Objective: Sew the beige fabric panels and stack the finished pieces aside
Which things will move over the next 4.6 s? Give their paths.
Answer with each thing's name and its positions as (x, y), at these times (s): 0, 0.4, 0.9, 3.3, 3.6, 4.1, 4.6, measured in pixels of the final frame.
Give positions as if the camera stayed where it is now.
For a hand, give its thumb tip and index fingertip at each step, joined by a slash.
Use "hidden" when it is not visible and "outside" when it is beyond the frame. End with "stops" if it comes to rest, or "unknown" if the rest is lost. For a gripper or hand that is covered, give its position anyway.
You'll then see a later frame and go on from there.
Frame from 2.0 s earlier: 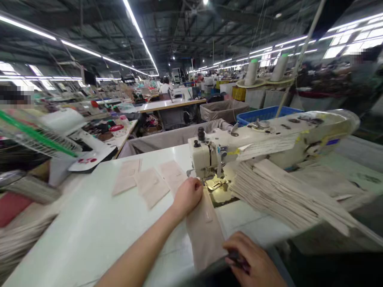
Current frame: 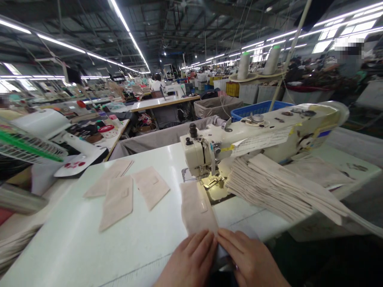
beige fabric panel: (199, 217) (196, 208) (194, 197) (177, 172) (164, 179) stops
beige fabric panel: hidden hidden (295, 183) (244, 230) (219, 235) (206, 232) (202, 227)
small thread snips: (230, 263) (224, 248) (218, 232) (298, 243) (250, 240) (237, 253) (234, 261)
left hand: (213, 263)/(218, 243) (208, 249)/(217, 233) (206, 233)/(214, 220) (193, 193)/(197, 184) (190, 195)/(193, 203) (196, 190)/(196, 194) (193, 186)/(195, 190)
right hand: (241, 263)/(216, 238) (237, 247)/(213, 227) (230, 231)/(208, 215) (267, 238)/(263, 236) (238, 235)/(236, 239) (226, 247)/(227, 245) (245, 262)/(220, 249)

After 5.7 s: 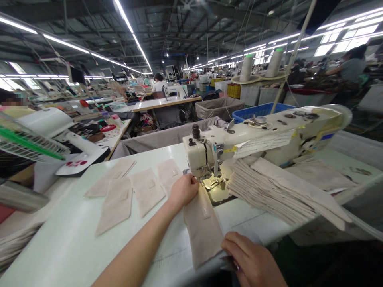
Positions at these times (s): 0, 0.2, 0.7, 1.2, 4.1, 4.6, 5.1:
beige fabric panel: (202, 226) (202, 225) (201, 215) (199, 212) (184, 170) (168, 178) (168, 178)
beige fabric panel: hidden hidden hidden (294, 187) (245, 231) (226, 262) (206, 236)
small thread snips: (231, 262) (230, 260) (234, 267) (227, 254) (289, 230) (270, 257) (245, 262)
left hand: (195, 184)/(195, 189) (195, 183)/(195, 187) (197, 230)/(202, 226) (215, 259)/(222, 244) (198, 194)/(202, 184) (188, 195)/(190, 198) (207, 199)/(204, 206)
right hand: (245, 267)/(223, 254) (243, 265)/(222, 253) (245, 267)/(220, 246) (239, 256)/(216, 239) (261, 218)/(258, 221) (241, 255)/(242, 258) unknown

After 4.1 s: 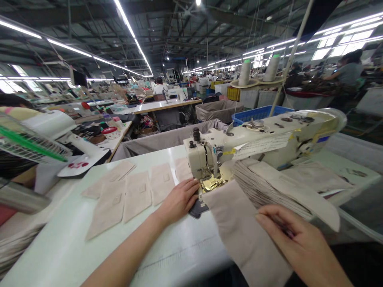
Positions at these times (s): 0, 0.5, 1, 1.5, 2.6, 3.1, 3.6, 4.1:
beige fabric panel: (184, 171) (169, 179) (169, 179) (169, 179) (169, 179) (169, 179) (157, 182) (157, 189)
beige fabric panel: (244, 231) (226, 261) (206, 236) (201, 231) (201, 228) (201, 227) (200, 224) (198, 218)
small thread snips: (286, 229) (268, 255) (244, 261) (229, 266) (229, 265) (227, 260) (226, 258) (226, 255)
left hand: (198, 195)/(202, 186) (188, 196)/(190, 200) (207, 199)/(204, 206) (196, 191)/(199, 195) (196, 186)/(196, 192) (195, 186)/(196, 190) (172, 195)/(171, 198) (215, 264)/(219, 250)
right hand: (259, 218)/(257, 221) (240, 253)/(241, 257) unknown

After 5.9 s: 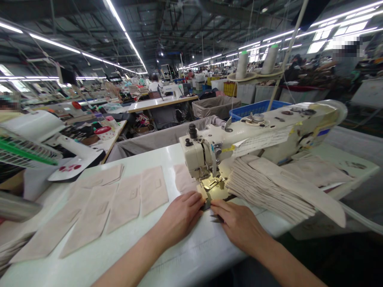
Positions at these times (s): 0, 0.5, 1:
beige fabric panel: (186, 183) (183, 177) (183, 173)
left hand: (202, 211)/(208, 205) (199, 200)/(203, 195) (198, 195)/(202, 191)
right hand: (226, 217)/(210, 211) (229, 220)/(212, 214) (232, 226)/(213, 215)

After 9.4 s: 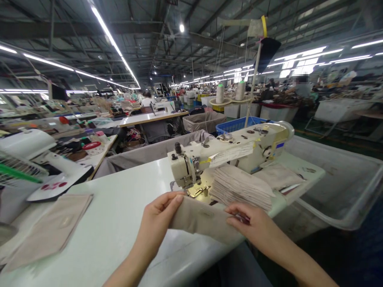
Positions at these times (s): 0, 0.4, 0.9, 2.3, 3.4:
beige fabric panel: (203, 219) (193, 232) (193, 237) (190, 232) (185, 220)
small thread snips: (241, 218) (237, 218) (226, 257) (216, 259) (210, 248)
left hand: (185, 196)/(186, 198) (173, 204)/(176, 208) (183, 199)/(184, 203) (182, 194)/(181, 198) (198, 255)/(205, 239)
right hand: (227, 220)/(223, 219) (222, 224)/(223, 229) (217, 254)/(211, 253) (225, 261)/(210, 260) (222, 250)/(202, 244)

